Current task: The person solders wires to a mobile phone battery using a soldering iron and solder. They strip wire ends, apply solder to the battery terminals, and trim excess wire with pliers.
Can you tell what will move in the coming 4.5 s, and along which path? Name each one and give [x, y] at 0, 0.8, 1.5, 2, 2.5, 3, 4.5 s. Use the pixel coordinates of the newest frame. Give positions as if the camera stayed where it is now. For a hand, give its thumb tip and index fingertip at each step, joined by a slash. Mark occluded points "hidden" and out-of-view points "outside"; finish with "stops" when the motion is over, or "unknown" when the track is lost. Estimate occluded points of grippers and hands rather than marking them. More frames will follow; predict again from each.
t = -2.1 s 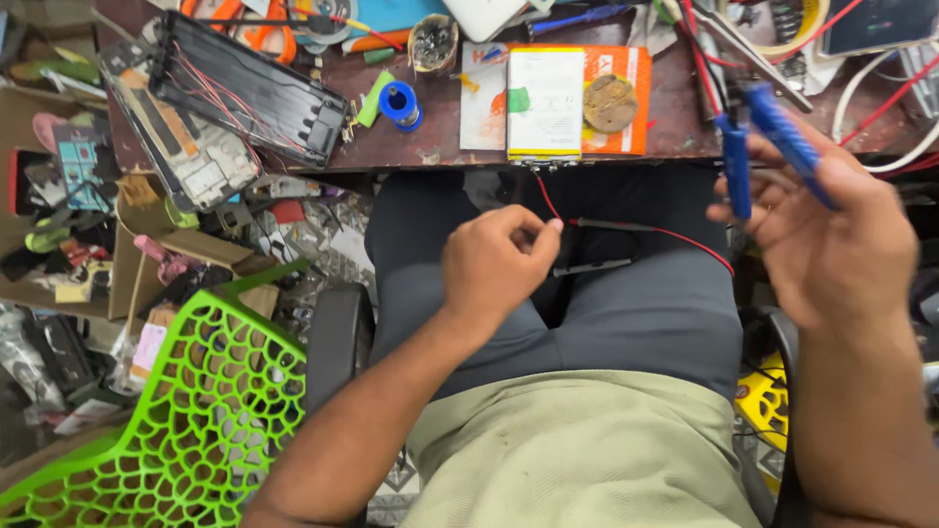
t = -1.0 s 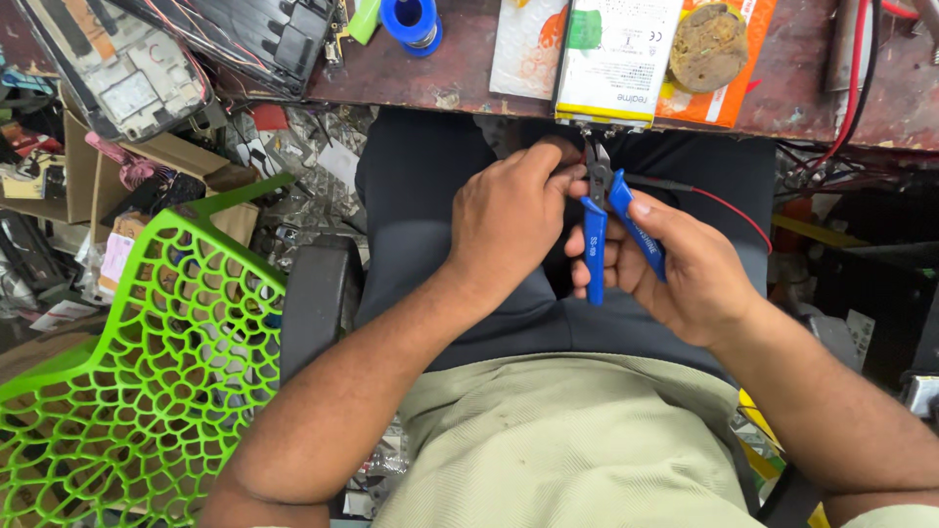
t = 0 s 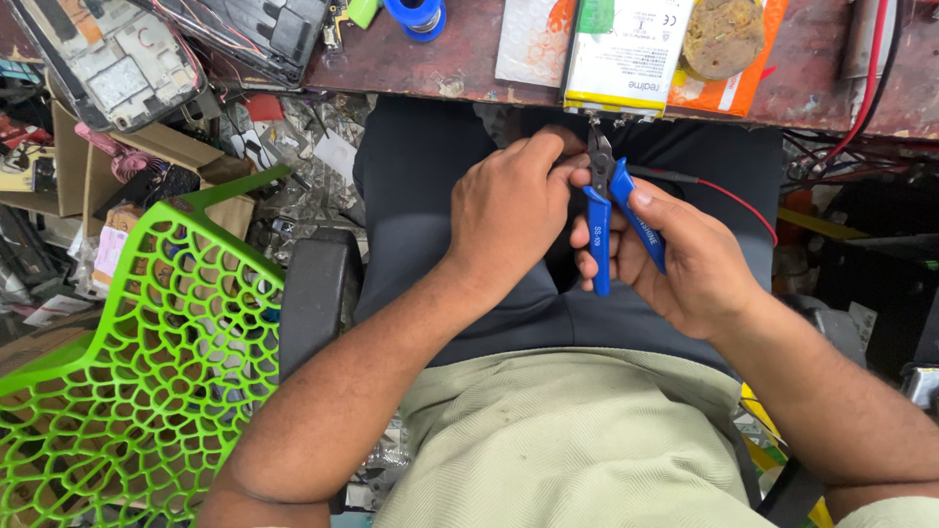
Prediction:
blue-handled cutting pliers: [610, 198] [604, 194] [603, 193] [600, 193] [566, 232] [600, 357] outside
short red wire: hidden hidden hidden hidden [547, 175] [577, 199] [558, 171]
left hand: [567, 163]/[560, 160] [568, 161]/[563, 154] [576, 161]/[564, 156] [577, 158]/[563, 154] [546, 200]/[528, 189] [563, 215]/[556, 205] [542, 176]/[535, 171]
right hand: [641, 188]/[573, 178] [638, 179]/[569, 177] [635, 178]/[569, 184] [632, 175]/[576, 182] [597, 219]/[545, 213] [587, 351]/[552, 303] [652, 181]/[670, 165]

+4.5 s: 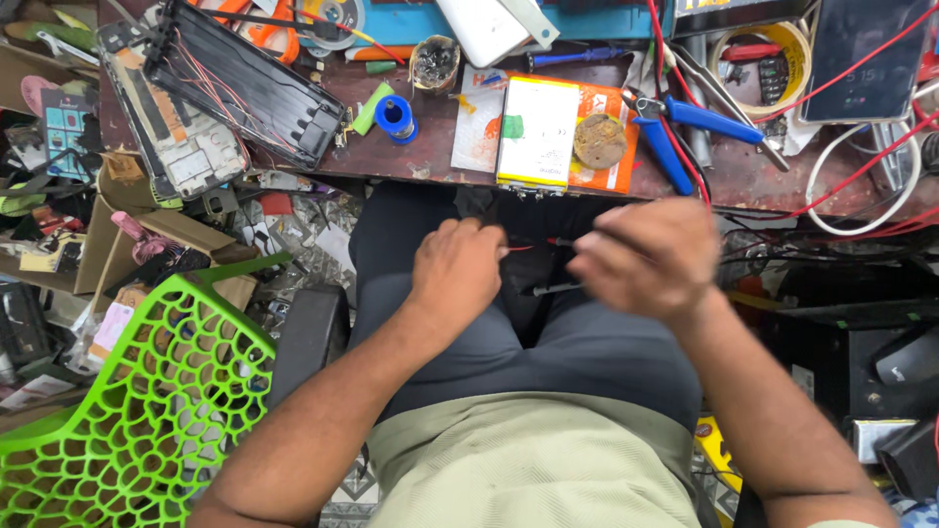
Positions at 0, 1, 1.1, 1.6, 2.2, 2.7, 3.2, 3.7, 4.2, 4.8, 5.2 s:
short red wire: [515, 248] [677, 147] hidden hidden hidden hidden hidden hidden hidden hidden hidden
white and black battery with yellow edges: [537, 132] [537, 132] [537, 132] [532, 137] [513, 128] [528, 151] [544, 285] [524, 248] [557, 260] [522, 248] [521, 250]
silver foil battery: hidden hidden hidden hidden hidden [538, 161] [553, 227] [559, 229] [581, 247] [568, 245] [571, 249]
left hand: [502, 252]/[497, 248] [516, 231]/[498, 232] [508, 215]/[490, 213] [497, 183]/[508, 140] [488, 158]/[485, 124] [500, 167]/[483, 137] [548, 228]/[544, 196] [517, 218]/[536, 198] [547, 274]/[558, 210] [560, 266]/[545, 219] [561, 270]/[545, 226]
right hand: [576, 248]/[585, 235] [641, 171]/[642, 136] [601, 195]/[603, 151] [568, 189]/[569, 157] [564, 157]/[555, 123] [570, 156]/[560, 121] [592, 240]/[577, 211] [598, 233]/[569, 209] [598, 295]/[558, 219] [609, 271]/[590, 219] [600, 263]/[590, 225]

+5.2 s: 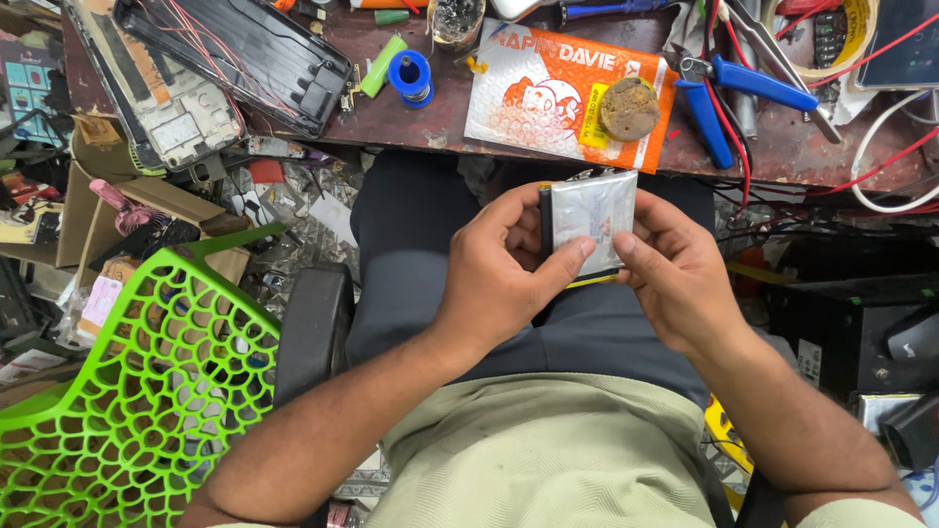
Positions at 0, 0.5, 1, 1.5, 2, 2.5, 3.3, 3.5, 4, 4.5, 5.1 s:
white and black battery with yellow edges: [549, 226] [557, 226] [584, 230] [578, 234] [582, 229] [568, 237] [552, 218] [550, 216] [545, 209] [518, 143] [472, 90]
silver foil battery: [594, 223] [600, 220] [611, 222] [610, 223] [607, 221] [606, 210] [587, 190] [584, 186] [581, 185] [622, 183] [598, 117]
left hand: [588, 247]/[570, 198] [583, 251]/[565, 186] [584, 254]/[584, 197] [580, 255]/[570, 199] [582, 253]/[573, 197] [563, 232]/[561, 183] [544, 213]/[543, 167] [543, 212]/[537, 168] [541, 211]/[531, 164] [520, 195]/[536, 152] [476, 135]/[511, 99]
right hand: [622, 238]/[611, 197] [624, 232]/[610, 195] [592, 276]/[599, 191] [604, 268]/[694, 155] [605, 270]/[703, 162] [662, 264]/[784, 179] [634, 280]/[731, 222] [649, 275]/[755, 213] [607, 264]/[720, 162] [605, 222]/[712, 82] [697, 116]/[740, 48]

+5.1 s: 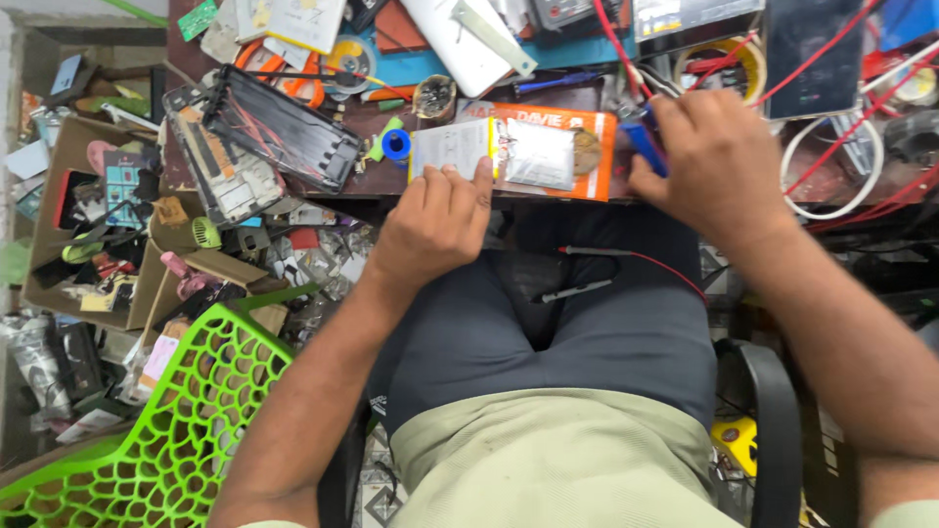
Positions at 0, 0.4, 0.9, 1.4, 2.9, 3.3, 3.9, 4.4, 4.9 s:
blue-handled cutting pliers: [643, 135] [550, 234] [545, 228] [548, 220] [547, 196] [548, 197] [664, 237] [550, 163] [722, 150]
white and black battery with yellow edges: [453, 151] [456, 157] [459, 157] [460, 158] [461, 159] [458, 159] [453, 149] [410, 129] [460, 158]
left hand: [461, 184]/[483, 154] [468, 196]/[487, 163] [475, 200]/[491, 163] [476, 201]/[492, 165] [471, 197]/[491, 167] [472, 199]/[489, 166] [455, 180]/[459, 160] [404, 160]/[385, 137] [436, 153]/[434, 137]
right hand: [643, 156]/[665, 101] [572, 218]/[538, 229] [560, 217]/[535, 231] [553, 216]/[527, 224] [555, 183]/[532, 203] [557, 181]/[534, 200] [620, 235]/[651, 189] [558, 199]/[542, 140] [679, 153]/[715, 111]

